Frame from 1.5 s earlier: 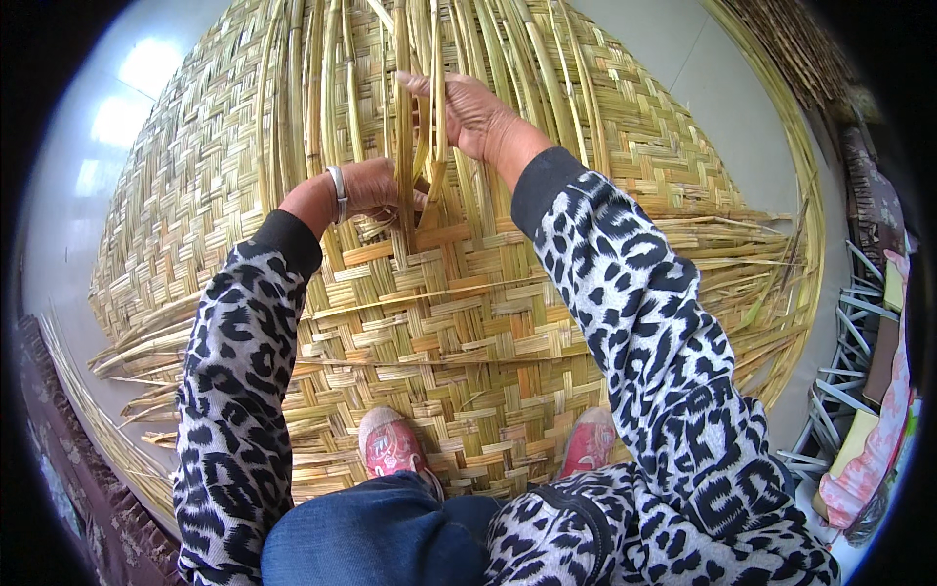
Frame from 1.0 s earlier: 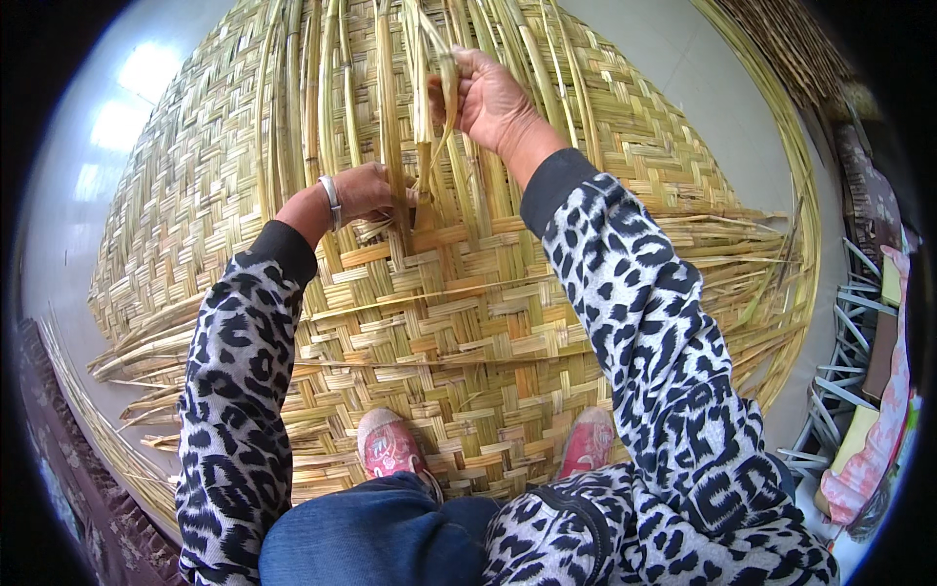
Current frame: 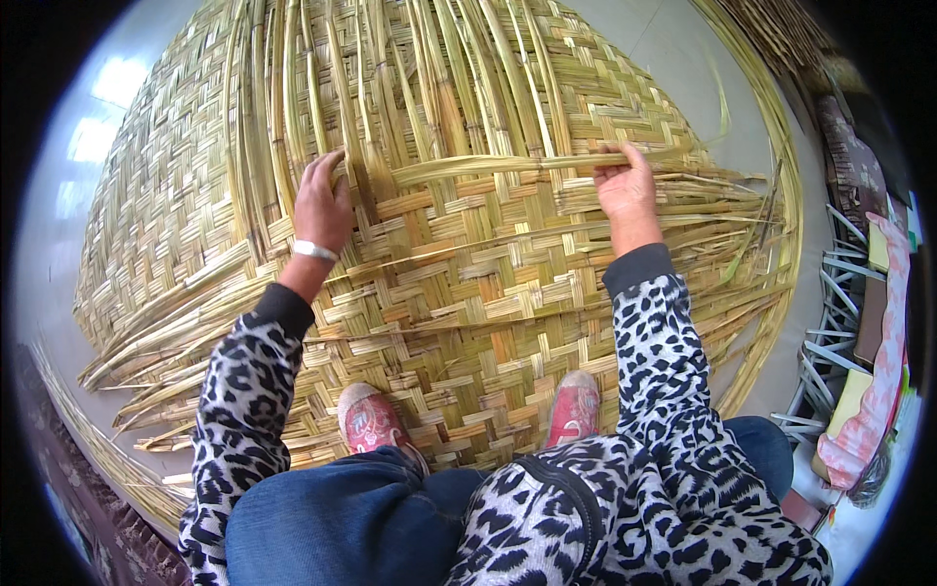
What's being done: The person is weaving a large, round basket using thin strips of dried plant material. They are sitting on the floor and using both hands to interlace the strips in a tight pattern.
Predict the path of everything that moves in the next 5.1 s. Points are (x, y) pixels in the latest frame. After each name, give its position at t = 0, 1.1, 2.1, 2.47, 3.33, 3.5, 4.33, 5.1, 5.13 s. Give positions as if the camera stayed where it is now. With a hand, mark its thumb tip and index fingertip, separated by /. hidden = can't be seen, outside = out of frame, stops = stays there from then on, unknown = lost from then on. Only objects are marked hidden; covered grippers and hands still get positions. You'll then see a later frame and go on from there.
bunch of flat yellow-green reed strips: (564, 161) (546, 158) (358, 69) (378, 59) (375, 42) (386, 30) (338, 27) (323, 49) (324, 56)
left hand: (345, 175)/(337, 152) (451, 183)/(442, 158) (426, 155)/(410, 162) (431, 161)/(422, 144) (436, 174)/(439, 158) (433, 174)/(438, 161) (445, 122)/(433, 119) (265, 19)/(276, 25) (247, 33)/(258, 37)
right hand: (622, 142)/(619, 146) (574, 140)/(561, 141) (424, 97)/(444, 95) (433, 82)/(434, 87) (468, 80)/(472, 89) (490, 76)/(492, 91) (499, 84)/(507, 81) (488, 99)/(486, 83) (489, 101)/(487, 85)

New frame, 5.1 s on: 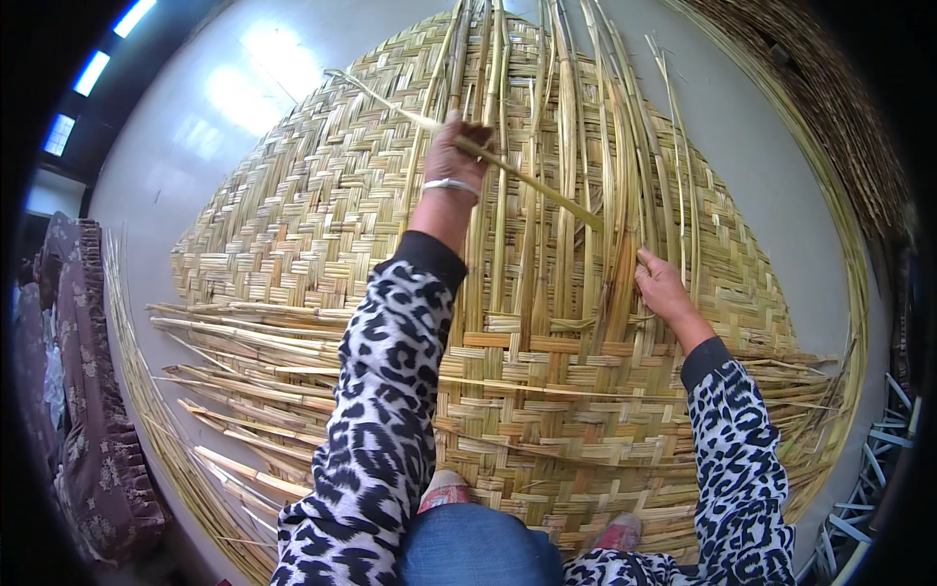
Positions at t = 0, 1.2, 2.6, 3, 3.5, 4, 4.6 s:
bunch of flat yellow-green reed strips: (520, 174) (595, 179) (723, 330) (712, 310) (704, 300) (649, 318) (707, 337)
left hand: (459, 116)/(468, 126) (468, 110)/(473, 109) (561, 353)/(560, 315) (564, 351)/(560, 310) (565, 351)/(561, 308) (563, 340)/(555, 300) (569, 351)/(558, 306)
right hand: (636, 264)/(635, 247) (680, 278)/(673, 281) (646, 319)/(655, 306) (635, 303)/(644, 298) (633, 290)/(643, 286) (631, 318)/(639, 303) (625, 325)/(631, 321)

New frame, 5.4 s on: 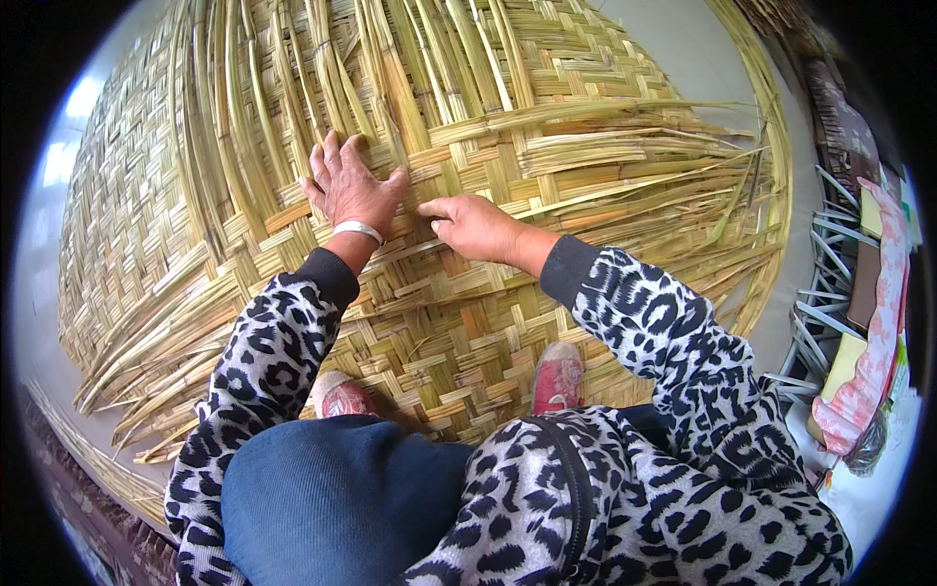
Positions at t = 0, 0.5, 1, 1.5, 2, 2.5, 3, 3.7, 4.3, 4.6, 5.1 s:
left hand: (399, 173)/(355, 139) (382, 165)/(350, 135) (389, 123)/(368, 110) (384, 134)/(376, 119) (385, 137)/(375, 130) (378, 142)/(379, 132) (386, 132)/(387, 131) (390, 131)/(384, 134) (383, 132)/(361, 120) (382, 188)/(354, 148) (387, 185)/(356, 134)
right hand: (436, 226)/(421, 209) (435, 225)/(415, 210) (436, 207)/(442, 192) (428, 210)/(438, 188) (431, 187)/(437, 179) (368, 96)/(371, 99) (382, 102)/(389, 99) (392, 96)/(399, 85) (409, 162)/(425, 150) (431, 222)/(442, 210) (433, 220)/(438, 209)

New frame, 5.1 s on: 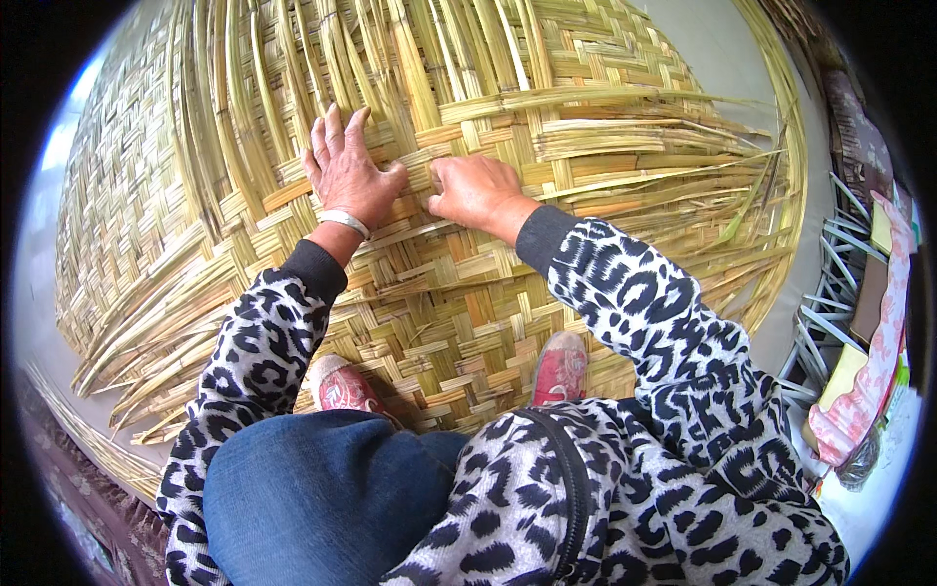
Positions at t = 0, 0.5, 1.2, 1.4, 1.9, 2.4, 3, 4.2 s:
left hand: (393, 163)/(361, 109) (393, 151)/(361, 108) (405, 139)/(365, 109) (401, 137)/(371, 103) (413, 118)/(373, 74) (408, 133)/(377, 85) (368, 210)/(338, 174) (351, 91)/(342, 81)
right hand: (441, 201)/(446, 190) (432, 205)/(445, 187) (443, 196)/(446, 185) (460, 207)/(447, 187) (463, 212)/(442, 190) (459, 205)/(440, 184) (470, 158)/(450, 122) (526, 376)/(513, 350)

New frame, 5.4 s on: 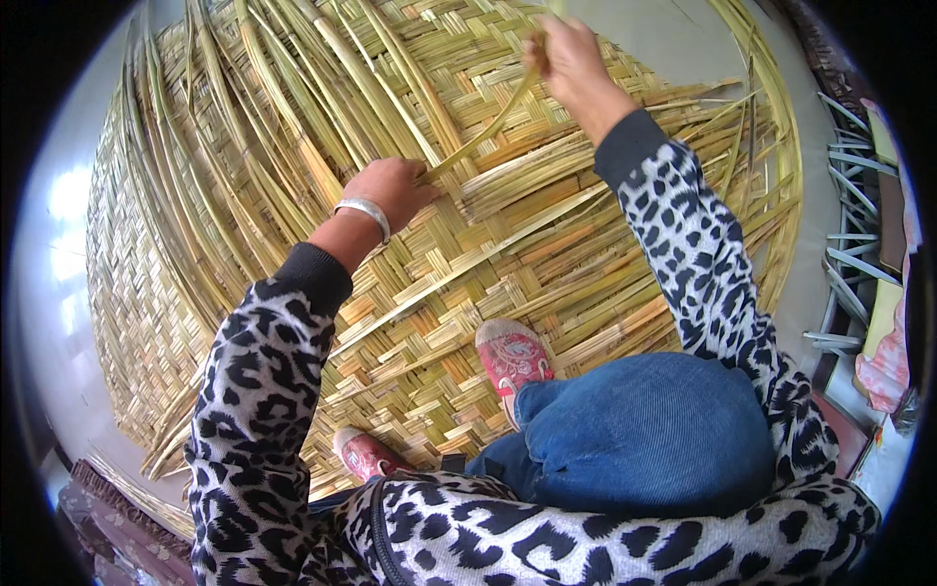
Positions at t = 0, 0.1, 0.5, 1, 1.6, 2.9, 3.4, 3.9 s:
bunch of flat yellow-green reed strips: (520, 91) (484, 98) (268, 101) (264, 75) (288, 80) (533, 70) (572, 77) (579, 76)
left hand: (434, 189)/(417, 183) (427, 183)/(410, 184) (369, 152)/(355, 166) (345, 145)/(355, 144) (359, 130)/(378, 132) (372, 160)/(385, 160) (371, 166)/(376, 176) (367, 184)/(377, 174)
right hand: (538, 15)/(530, 19) outside (417, 103)/(434, 77) (426, 45)/(408, 72) (417, 52)/(399, 67) (496, 76)/(489, 74) (494, 123)/(493, 125) (496, 125)/(494, 123)

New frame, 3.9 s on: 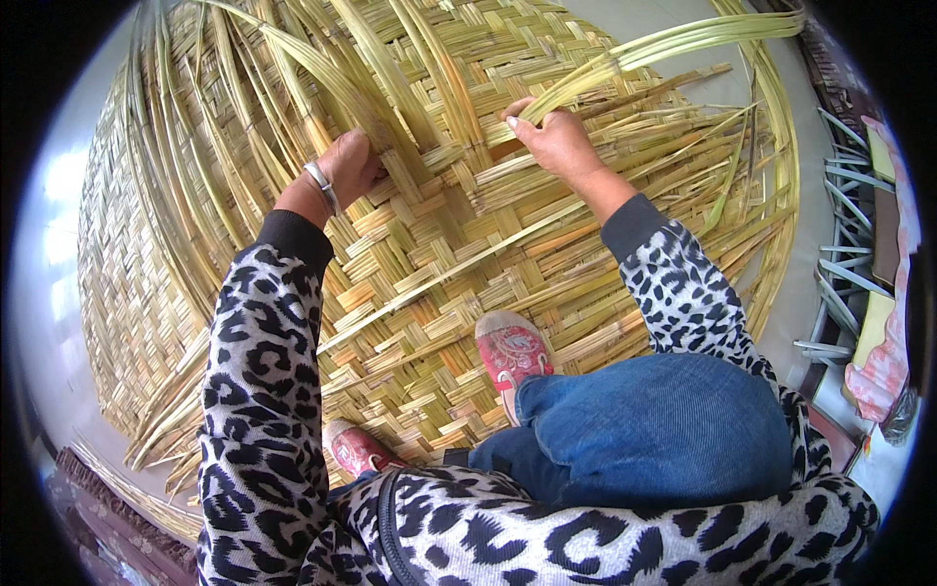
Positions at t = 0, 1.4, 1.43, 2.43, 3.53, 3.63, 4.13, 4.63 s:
bunch of flat yellow-green reed strips: (589, 76) (588, 91) (588, 91) (576, 96) stops
long thin pale reed strip: (466, 264) (466, 264) (466, 264) (383, 250) (421, 208) (421, 233) (422, 244) (422, 244)
long thin tan reed strip: (460, 331) (460, 331) (460, 331) (460, 331) (460, 331) (460, 331) (443, 319) (409, 275)
left hand: (371, 169)/(382, 160) (433, 207)/(385, 171) (434, 210)/(387, 174) (402, 245)/(385, 255) (262, 339)/(255, 324) (304, 351)/(297, 325) (364, 359)/(353, 356) (270, 331)/(258, 336)
right hand: (509, 116)/(505, 115) (511, 115)/(508, 117) (511, 117)/(509, 118) (497, 207)/(505, 199) (597, 140)/(595, 132) (572, 168)/(571, 163) (537, 306)/(521, 294) (522, 233)/(543, 229)

